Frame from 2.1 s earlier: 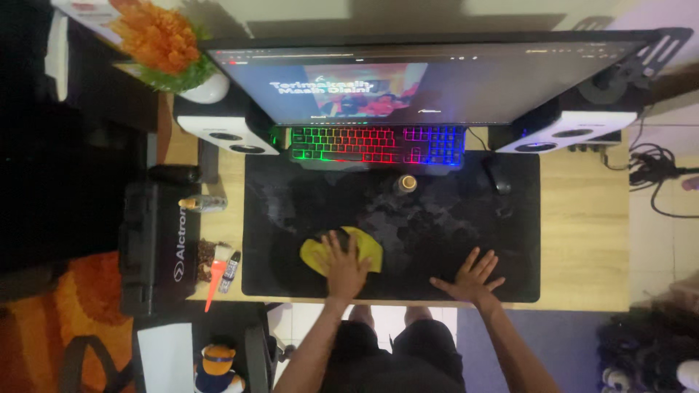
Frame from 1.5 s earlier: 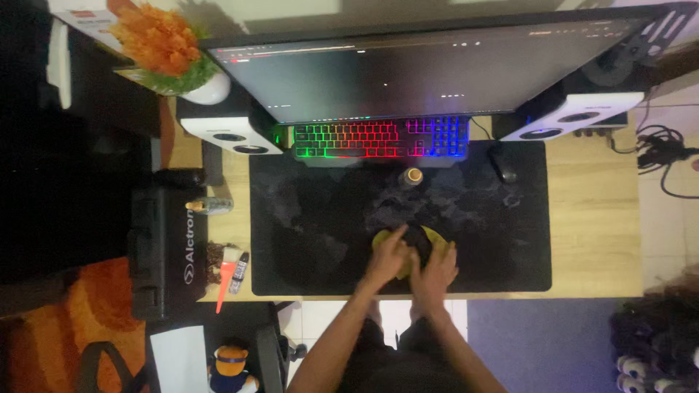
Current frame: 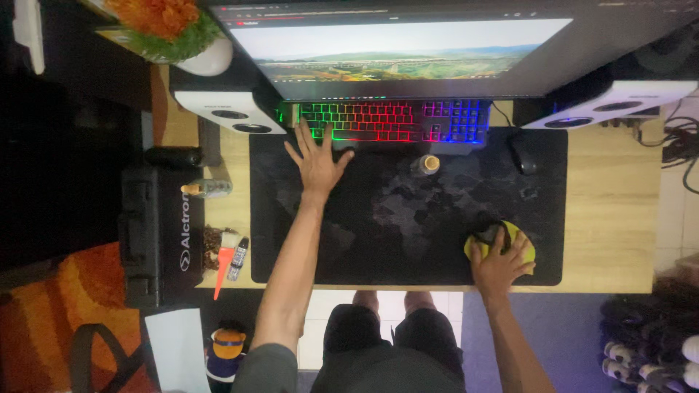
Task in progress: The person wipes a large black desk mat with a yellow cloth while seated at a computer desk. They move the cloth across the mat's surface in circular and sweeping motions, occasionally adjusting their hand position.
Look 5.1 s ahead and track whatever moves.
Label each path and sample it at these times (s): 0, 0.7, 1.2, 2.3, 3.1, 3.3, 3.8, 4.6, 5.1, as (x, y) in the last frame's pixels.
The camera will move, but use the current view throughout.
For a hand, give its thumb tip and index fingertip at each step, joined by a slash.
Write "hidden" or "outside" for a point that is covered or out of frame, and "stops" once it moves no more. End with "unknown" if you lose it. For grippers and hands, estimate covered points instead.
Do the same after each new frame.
yellow and black cloth: (499, 246) (500, 245) (498, 236) (478, 239) (536, 238) (535, 236) (528, 229) (460, 251) (491, 201)
left hand: (353, 153)/(328, 123) (352, 173)/(327, 148) (329, 234)/(307, 216) (329, 234)/(308, 218) (367, 237)/(345, 222) stops
right hand: (474, 245)/(501, 229) (474, 245)/(500, 229) (475, 227)/(507, 217) (457, 248)/(469, 226) (514, 237)/(539, 222) (515, 238)/(539, 222) (506, 227)/(538, 215) (440, 272)/(445, 244) (471, 204)/(499, 191)

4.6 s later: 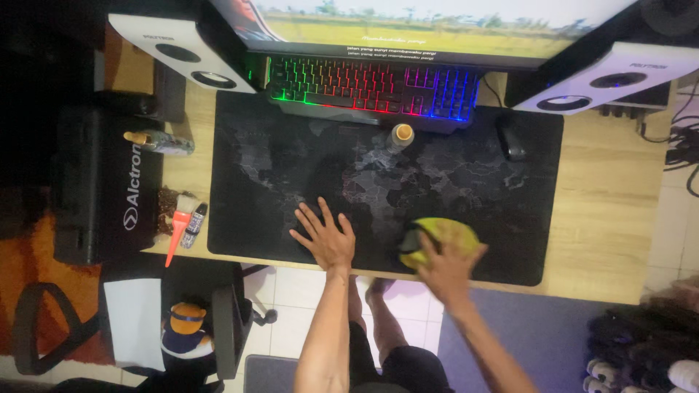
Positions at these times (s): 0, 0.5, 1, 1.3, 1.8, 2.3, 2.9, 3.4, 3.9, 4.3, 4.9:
yellow and black cloth: (439, 242) (479, 191) (440, 161) (426, 157) (462, 161) (455, 156) (502, 256) (461, 213) (466, 254) (526, 210) (419, 247)
right hand: (416, 263)/(425, 233) (457, 193)/(489, 181) (415, 176)/(425, 149) (404, 172)/(413, 143) (441, 171)/(456, 146) (438, 164)/(457, 141) (483, 266)/(493, 245) (446, 213)/(471, 199) (450, 269)/(455, 253) (509, 211)/(533, 198) (405, 268)/(406, 242)

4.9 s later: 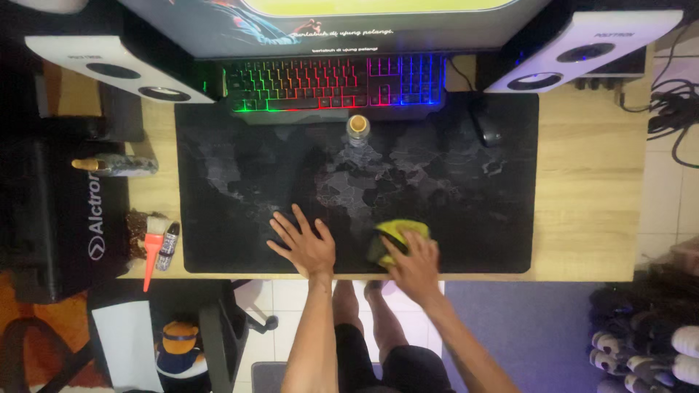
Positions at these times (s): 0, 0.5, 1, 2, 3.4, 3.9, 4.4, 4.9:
yellow and black cloth: (399, 241) (496, 201) (408, 244) (417, 251) (441, 179) (396, 218) (517, 167) (513, 134)
right hand: (387, 264)/(385, 238) (481, 204)/(506, 187) (400, 267)/(398, 242) (413, 269)/(409, 247) (420, 184)/(441, 165) (387, 239)/(385, 216) (507, 181)/(517, 158) (504, 153)/(503, 126)

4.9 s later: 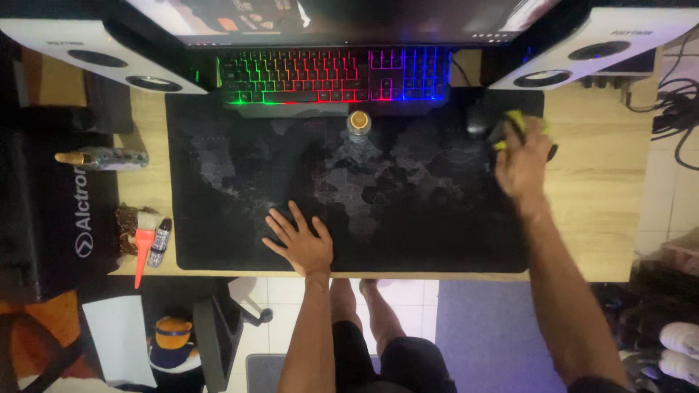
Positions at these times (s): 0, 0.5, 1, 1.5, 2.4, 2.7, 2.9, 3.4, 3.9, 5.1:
yellow and black cloth: (517, 132) (484, 200) (520, 120) (510, 167) (443, 243) (502, 213) (512, 184) (503, 182) (420, 223) (206, 203)
black computer mouse: (479, 114) (458, 116) stops
left hand: (314, 219)/(290, 203) (312, 216)/(289, 200) (312, 216)/(287, 201) (311, 215)/(287, 199) (310, 217)/(286, 200) (310, 217)/(286, 201) (309, 217)/(285, 201) (311, 216)/(286, 199) (312, 216)/(286, 201) (217, 248)/(199, 227)
right hand: (506, 151)/(506, 123) (476, 219)/(473, 200) (502, 136)/(518, 106) (495, 180)/(508, 155) (432, 264)/(436, 240) (488, 224)/(503, 202) (497, 192)/(520, 172) (485, 190)/(512, 174) (399, 228)/(421, 210) (200, 226)/(190, 200)

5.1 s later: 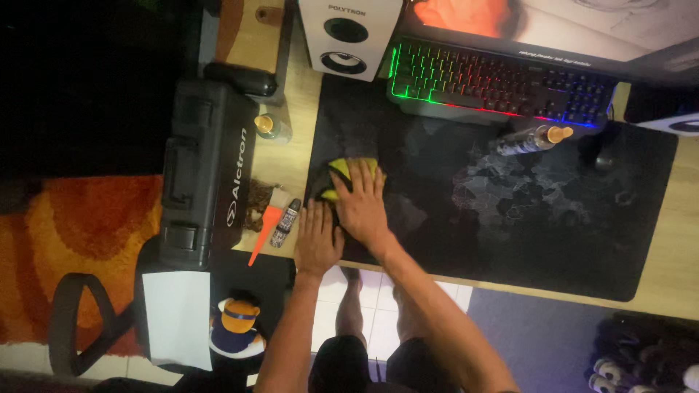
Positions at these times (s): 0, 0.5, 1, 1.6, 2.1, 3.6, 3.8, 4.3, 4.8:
yellow and black cloth: (349, 179) (444, 156) (563, 238) (565, 244) (392, 218) (480, 305) (486, 360) (509, 363) (531, 366)
left hand: (339, 226)/(325, 202) (337, 225)/(328, 198) (337, 222)/(329, 196) (336, 224)/(326, 198) (335, 226)/(324, 201) (329, 224)/(320, 202) (332, 230)/(322, 202) (357, 239)/(349, 206) (366, 263)/(353, 234)
right hand: (337, 201)/(334, 173) (424, 173)/(436, 146) (541, 247)/(564, 232) (543, 239)/(574, 234) (367, 230)/(380, 206) (477, 315)/(486, 295) (488, 330)/(494, 316) (507, 345)/(506, 335) (542, 353)/(534, 346)

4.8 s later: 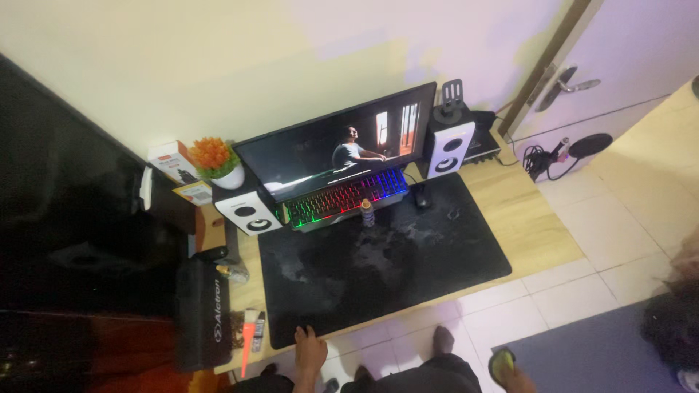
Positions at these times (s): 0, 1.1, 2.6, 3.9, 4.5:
yellow and black cloth: (501, 365) (509, 268) (480, 252) (475, 246) (457, 195)
left hand: (322, 334)/(307, 319) (409, 305)/(399, 296) (381, 269)/(364, 259) stops
right hand: (494, 345)/(495, 349) (510, 264)/(511, 261) (475, 254)/(488, 244) (470, 248)/(479, 236) (454, 198)/(459, 188)

